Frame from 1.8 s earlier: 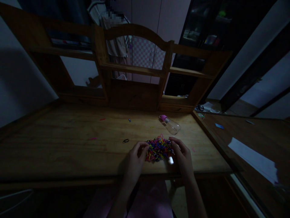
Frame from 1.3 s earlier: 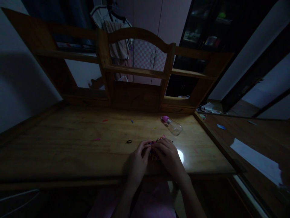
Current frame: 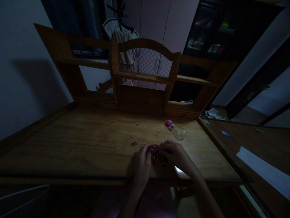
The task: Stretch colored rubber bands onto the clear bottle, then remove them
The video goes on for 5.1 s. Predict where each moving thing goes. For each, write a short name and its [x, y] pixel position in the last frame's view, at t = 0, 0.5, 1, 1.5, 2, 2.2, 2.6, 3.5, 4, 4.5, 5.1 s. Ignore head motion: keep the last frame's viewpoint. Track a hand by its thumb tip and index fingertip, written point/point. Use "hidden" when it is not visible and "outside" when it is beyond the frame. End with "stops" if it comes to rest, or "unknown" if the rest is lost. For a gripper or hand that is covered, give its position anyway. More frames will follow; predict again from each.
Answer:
blue rubber band: hidden hidden hidden hidden hidden hidden hidden hidden [166, 168] [141, 123] [137, 125]
left hand: [150, 153]/[155, 147] [151, 152]/[156, 148] [161, 155]/[161, 148] [158, 155]/[161, 151] [159, 154]/[160, 151] [158, 153]/[160, 153] [156, 152]/[158, 151] [149, 148]/[153, 145] [150, 149]/[154, 146] [147, 152]/[153, 147] [150, 151]/[155, 149]
right hand: [161, 151]/[159, 151] [164, 146]/[163, 147] [163, 147]/[162, 148] [163, 148]/[162, 149] [162, 148]/[161, 150] [161, 149]/[160, 150] [162, 147]/[161, 149] [164, 160]/[160, 155] [165, 178]/[162, 180] [143, 124]/[141, 124] [172, 138]/[169, 137]

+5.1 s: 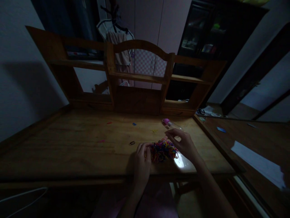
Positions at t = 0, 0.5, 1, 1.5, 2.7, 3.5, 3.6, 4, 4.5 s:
blue rubber band: hidden hidden hidden [158, 143] [151, 141] [137, 123] stops
left hand: [148, 148]/[153, 146] [155, 149]/[162, 144] [156, 149]/[159, 148] [155, 147]/[155, 146] [147, 144]/[146, 145] [134, 123]/[135, 122] [134, 123]/[135, 122] [137, 121]/[137, 119] [159, 145]/[162, 146]
right hand: [168, 134]/[165, 134] [184, 142]/[181, 143] [183, 142]/[179, 144] stops

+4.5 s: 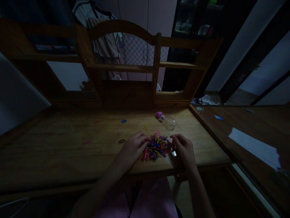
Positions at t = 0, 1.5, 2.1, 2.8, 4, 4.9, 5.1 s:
blue rubber band: hidden hidden hidden hidden [152, 141] [164, 141] [160, 141]
left hand: [149, 142]/[152, 142] [151, 141]/[152, 138] [150, 139]/[153, 137] [150, 140]/[150, 138] [151, 141]/[151, 141] [163, 145]/[164, 142] [161, 142]/[161, 138]
right hand: [174, 136]/[171, 139] [174, 137]/[171, 139] [174, 136]/[171, 139] [174, 137]/[172, 139] [174, 137]/[172, 139] [169, 142]/[169, 142] [172, 139]/[172, 140]

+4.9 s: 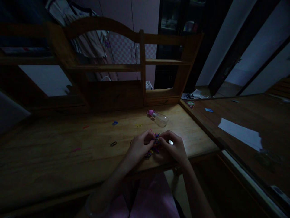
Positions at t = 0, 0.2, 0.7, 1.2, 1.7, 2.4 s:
blue rubber band: [155, 139] [151, 139] [115, 119] [114, 121] stops
left hand: [155, 142]/[156, 139] [152, 140]/[153, 136] [116, 119]/[116, 118] [119, 123]/[121, 123] [152, 144]/[155, 143] [148, 138]/[148, 139]

